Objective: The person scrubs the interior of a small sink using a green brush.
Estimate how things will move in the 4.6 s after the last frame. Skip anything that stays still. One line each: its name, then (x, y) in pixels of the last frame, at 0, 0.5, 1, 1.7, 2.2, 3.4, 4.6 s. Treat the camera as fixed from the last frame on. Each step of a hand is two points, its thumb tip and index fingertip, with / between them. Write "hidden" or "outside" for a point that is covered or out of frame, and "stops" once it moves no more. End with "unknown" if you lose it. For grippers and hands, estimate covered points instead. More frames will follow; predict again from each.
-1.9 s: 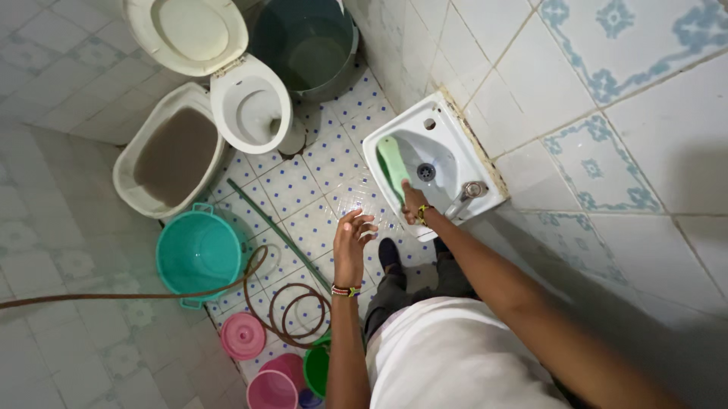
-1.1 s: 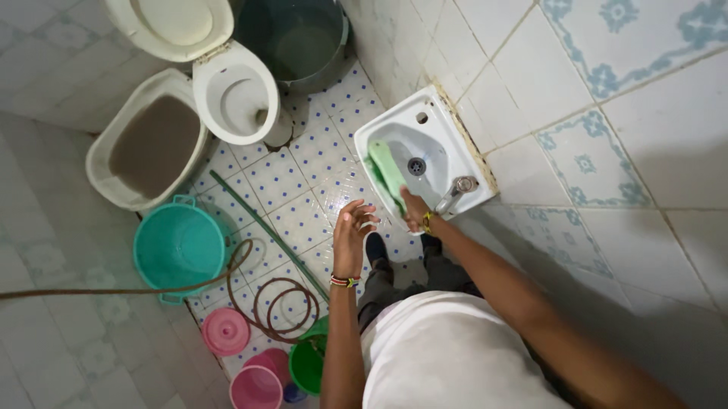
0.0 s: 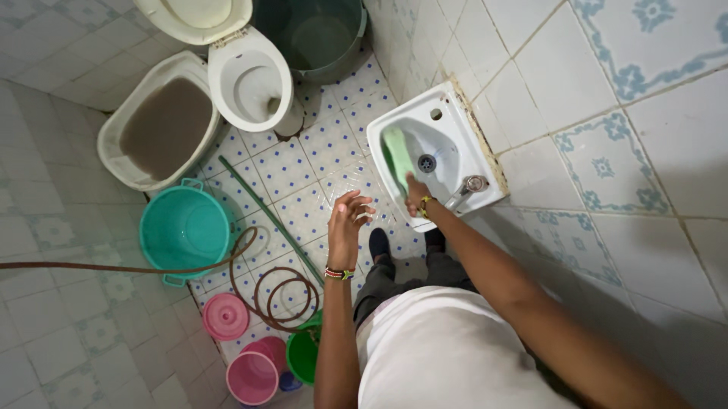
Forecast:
green scrub brush: (398, 158) (409, 167) (401, 158) (395, 161) (417, 172) (394, 166) (400, 168)
left hand: (341, 205)/(358, 193) (335, 206)/(352, 193) (333, 211)/(351, 198) (334, 209)/(352, 196) (328, 207)/(348, 193) (330, 205)/(348, 191) (311, 208)/(331, 193)

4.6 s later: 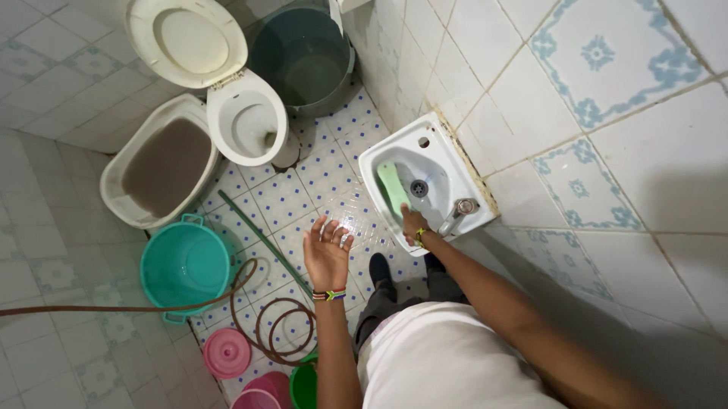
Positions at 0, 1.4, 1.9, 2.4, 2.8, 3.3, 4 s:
green scrub brush: (392, 190) (323, 274) (303, 303) (401, 206) (395, 197) (401, 201) (389, 187)
left hand: (305, 234)/(324, 219) (306, 258)/(321, 243) (306, 284)/(317, 271) (306, 265)/(319, 255) (309, 264)/(323, 254) (312, 259)/(326, 251) (314, 260)/(327, 251)
right hand: (403, 203)/(403, 224) (367, 291)/(361, 285) (342, 306)/(352, 313) (410, 224)/(406, 236) (402, 215)/(400, 227) (406, 218)/(404, 230) (402, 203)/(402, 222)

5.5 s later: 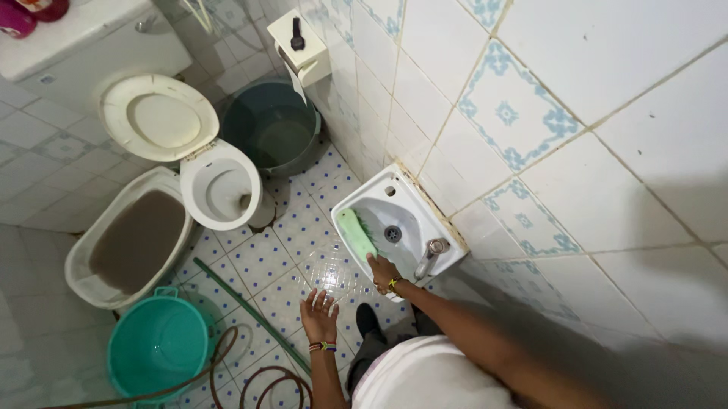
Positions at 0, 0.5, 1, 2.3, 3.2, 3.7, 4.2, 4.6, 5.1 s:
green scrub brush: (357, 236) (360, 237) (358, 240) (361, 231) (373, 245) (381, 245) (370, 244) (369, 241) (368, 238)
left hand: (301, 299)/(316, 291) (300, 301)/(314, 291) (301, 300)/(316, 291) (296, 307)/(311, 298) (297, 310)/(312, 301) (299, 306)/(313, 297) (301, 304)/(315, 296) (282, 274)/(302, 253) (295, 239)/(312, 221)
right hand: (370, 256)/(373, 266) (373, 254)/(378, 270) (374, 256)/(380, 272) (375, 246)/(378, 266) (384, 256)/(386, 277) (386, 253)/(387, 274) (381, 257)/(382, 265) (379, 258)/(383, 279) (377, 259)/(382, 271)

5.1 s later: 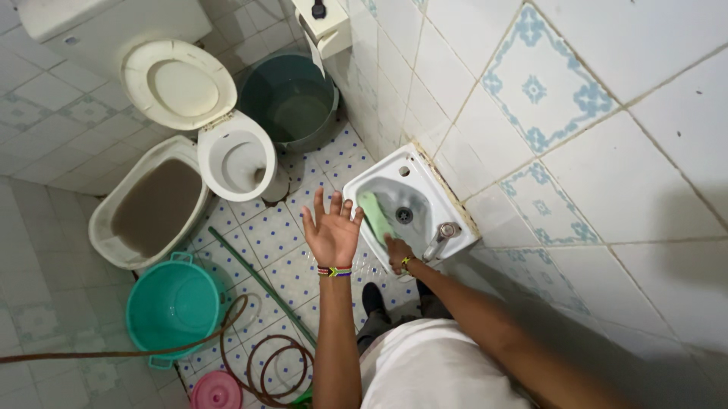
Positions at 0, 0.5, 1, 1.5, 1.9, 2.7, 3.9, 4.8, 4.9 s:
green scrub brush: (377, 218) (376, 221) (373, 221) (386, 226) (393, 228) (374, 209) (376, 227) (391, 243) (382, 234)
left hand: (303, 209)/(320, 193) (279, 241)/(295, 223) (258, 244)/(274, 224) (200, 202)/(218, 166) (181, 257)/(190, 225) (220, 287)/(232, 259) (236, 276)/(250, 249) (262, 259)/(278, 236) (262, 260)/(278, 238)
right hand: (384, 240)/(389, 252) (385, 234)/(387, 252) (383, 236)/(385, 255) (392, 234)/(393, 256) (394, 237)/(394, 259) (385, 223)/(384, 238) (391, 242)/(392, 259) (398, 251)/(400, 275) (390, 243)/(392, 268)

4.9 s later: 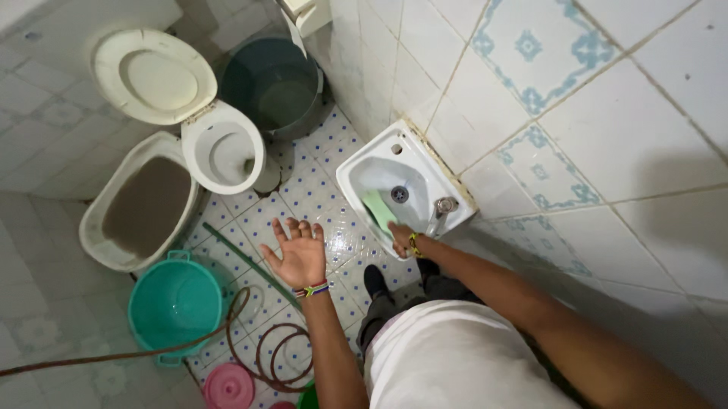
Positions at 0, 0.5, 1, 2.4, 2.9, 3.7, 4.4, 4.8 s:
green scrub brush: (380, 212) (362, 197) (371, 204) (359, 196) (358, 191) (400, 170) (404, 169) (406, 157)
left hand: (260, 246)/(274, 223) (255, 249)/(271, 223) (246, 254)/(262, 228) (260, 258)/(277, 231) (256, 253)/(273, 227) (257, 249)/(274, 225) (256, 242)/(273, 216) (257, 243)/(275, 218)
right hand: (389, 221)/(393, 246) (374, 213)/(374, 230) (382, 222)/(397, 228) (383, 206)/(392, 198) (379, 210)/(388, 204) (401, 196)/(412, 203) (413, 199)/(424, 197) (409, 184)/(419, 186)

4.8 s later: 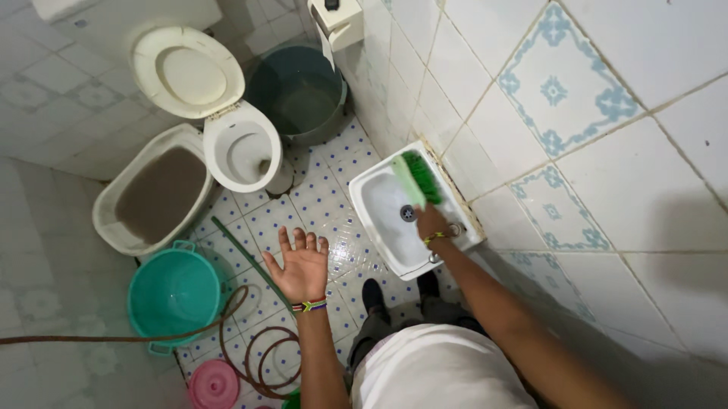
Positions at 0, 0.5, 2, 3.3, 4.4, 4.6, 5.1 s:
green scrub brush: (416, 180) (393, 191) (377, 188) (395, 217) (423, 252) (445, 212) (482, 214)
left hand: (262, 252)/(282, 230) (266, 255)/(287, 234) (337, 253)/(330, 255) (301, 255)/(318, 256) (419, 218)/(419, 218) (395, 223)/(399, 226) (463, 266)/(449, 260)
right hand: (416, 206)/(426, 209) (408, 218)/(419, 215) (387, 213)/(398, 213) (400, 224)/(404, 245) (416, 266)/(432, 262) (453, 239)/(454, 243) (490, 238)/(505, 241)

